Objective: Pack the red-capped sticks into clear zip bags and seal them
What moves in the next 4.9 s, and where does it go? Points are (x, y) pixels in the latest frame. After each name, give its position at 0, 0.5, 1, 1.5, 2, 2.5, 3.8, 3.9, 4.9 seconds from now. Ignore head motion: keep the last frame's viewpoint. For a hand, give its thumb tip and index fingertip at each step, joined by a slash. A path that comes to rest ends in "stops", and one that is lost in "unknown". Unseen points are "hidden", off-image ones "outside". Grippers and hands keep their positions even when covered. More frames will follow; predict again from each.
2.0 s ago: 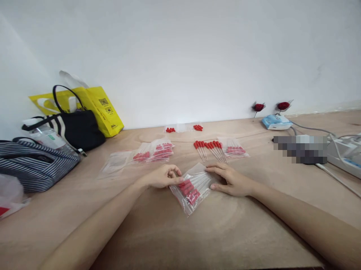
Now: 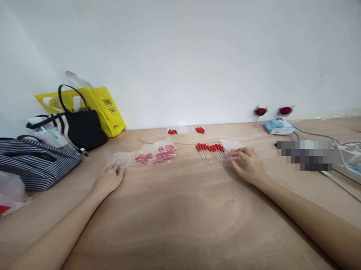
clear zip bag: (146, 162) (166, 161) (211, 185) (229, 189) (221, 197) (206, 180) (214, 178) (215, 178) (210, 178)
red-capped stick: (201, 153) (201, 153) (201, 153) (201, 153) (201, 153) (201, 153) (197, 156) (191, 157) (202, 178)
right hand: (232, 160)/(230, 157) (218, 172)/(215, 168) (220, 181)/(215, 182) (217, 176)/(215, 172) (225, 204)/(227, 189) (207, 199)/(203, 167) (215, 193)/(211, 167) (215, 193)/(211, 167) (208, 193)/(204, 168)

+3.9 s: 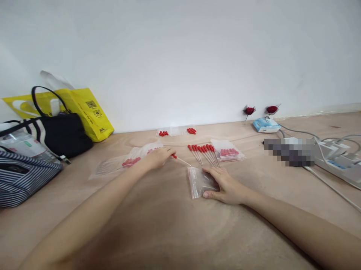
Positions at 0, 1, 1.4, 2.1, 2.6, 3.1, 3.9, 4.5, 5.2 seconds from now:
red-capped stick: (181, 160) (191, 182) (201, 187) (200, 191) (200, 189) (201, 190) (200, 190) (201, 191) hidden
red-capped stick: (193, 154) (193, 154) (193, 154) (193, 154) (192, 153) (169, 165) (167, 177) (191, 184) (199, 192)
left hand: (170, 157)/(175, 158) (184, 183)/(183, 177) (192, 188)/(191, 183) (183, 179)/(186, 178) (187, 150)/(190, 147) (157, 162)/(158, 158) (155, 175)/(158, 174) (182, 182)/(183, 178) (184, 188)/(187, 189)
right hand: (205, 197)/(201, 170) (197, 198)/(194, 172) (197, 199)/(193, 175) (214, 206)/(201, 179) (214, 206)/(202, 180) (214, 206)/(203, 181) (214, 206)/(202, 181) stops

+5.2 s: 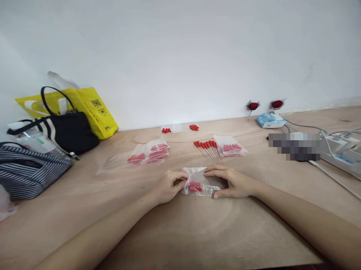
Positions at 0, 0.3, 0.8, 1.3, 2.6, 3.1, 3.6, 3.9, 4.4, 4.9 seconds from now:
red-capped stick: (200, 150) (200, 150) (200, 150) hidden (189, 180) (194, 180) stops
red-capped stick: (203, 150) (203, 150) (203, 150) (203, 150) (203, 150) (203, 150) (188, 168) (161, 168) (158, 181) (157, 181)
left hand: (187, 182)/(190, 183) (188, 182)/(193, 186) (189, 148)/(190, 149) unknown

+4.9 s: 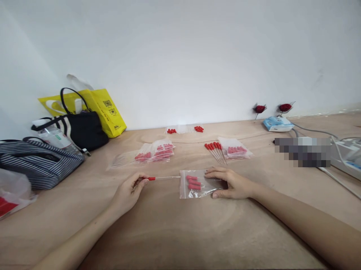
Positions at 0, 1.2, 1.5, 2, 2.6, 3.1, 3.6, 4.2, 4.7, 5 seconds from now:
red-capped stick: (162, 178) (192, 176) (198, 177) (198, 176) (200, 173) (203, 173) (201, 180) stops
red-capped stick: (212, 151) (212, 151) (212, 151) (212, 151) (212, 151) (212, 151) (212, 151) (211, 154) (173, 167) (165, 177)
left hand: (147, 180)/(149, 180) (189, 180)/(181, 176) (192, 187)/(194, 180) (190, 189)/(191, 178) (187, 189)/(193, 179) (186, 190)/(193, 183) (186, 163)/(188, 160) (206, 148)/(205, 148) (159, 165)/(162, 168) (150, 175)/(153, 176)
right hand: (215, 200)/(204, 177) (214, 199)/(203, 176) (216, 196)/(206, 175) (217, 183)/(208, 173) (215, 193)/(207, 175) (216, 194)/(207, 176) stops

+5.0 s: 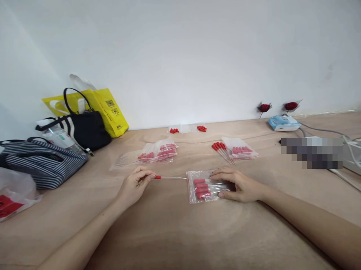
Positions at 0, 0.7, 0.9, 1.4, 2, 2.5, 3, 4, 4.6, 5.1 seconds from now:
clear zip bag: (207, 186) (209, 186) (211, 186) (210, 183) (202, 177) (201, 171) (229, 143) (237, 145) stops
clear zip bag: (124, 160) (124, 160) (124, 160) (124, 160) (124, 160) (124, 160) (123, 161) (162, 191) (195, 179) (194, 183)
red-capped stick: (169, 178) (195, 180) (201, 177) (205, 176) hidden hidden hidden hidden hidden hidden
red-capped stick: (219, 152) (219, 152) (219, 152) (219, 152) (219, 152) (219, 152) (219, 152) (219, 152) (210, 155) (217, 146)
left hand: (153, 175)/(157, 176) (184, 182)/(186, 178) (187, 178)/(189, 174) (191, 176)/(191, 177) (186, 184)/(186, 186) (201, 189)/(199, 187) (143, 166)/(141, 164) (141, 217)/(146, 204) (200, 192)/(205, 173) (202, 196)/(206, 177)
right hand: (221, 197)/(209, 179) (221, 198)/(209, 181) (221, 198)/(209, 181) (220, 195)/(211, 172) (219, 171)/(222, 172) (207, 171)/(212, 178) (236, 142)/(236, 147) (219, 160)/(224, 159) (215, 156)/(217, 149) (217, 152)/(216, 137)

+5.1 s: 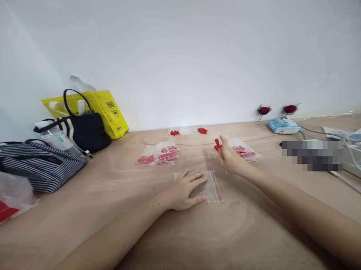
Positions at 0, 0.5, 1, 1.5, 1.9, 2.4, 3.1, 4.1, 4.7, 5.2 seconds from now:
clear zip bag: (199, 187) (199, 186) (199, 183) (200, 184) (199, 184) (200, 184) (200, 185) (199, 185) (201, 185) (207, 184)
red-capped stick: (219, 149) (226, 166) (215, 173) (205, 185) (205, 184) (204, 184) (204, 185) (201, 186) (203, 185) (207, 185)
red-capped stick: hidden (221, 152) (221, 152) (221, 152) (221, 152) (220, 150) (209, 157) (202, 153) (229, 162) (211, 182)
left hand: (205, 199)/(209, 181) (205, 199)/(208, 179) (205, 196)/(207, 175) (206, 196)/(208, 178) (205, 195)/(207, 180) (205, 195)/(207, 180) (205, 195)/(207, 180) (192, 196)/(199, 181) (189, 197)/(194, 179) (197, 198)/(201, 177)
right hand: (219, 155)/(218, 139) (224, 162)/(231, 152) (220, 168)/(223, 166) (214, 176)/(213, 180) (215, 162)/(215, 158) (214, 158)/(218, 152) (215, 166)/(214, 166) (198, 154)/(194, 154) (230, 157)/(234, 155) (218, 179)/(215, 179)

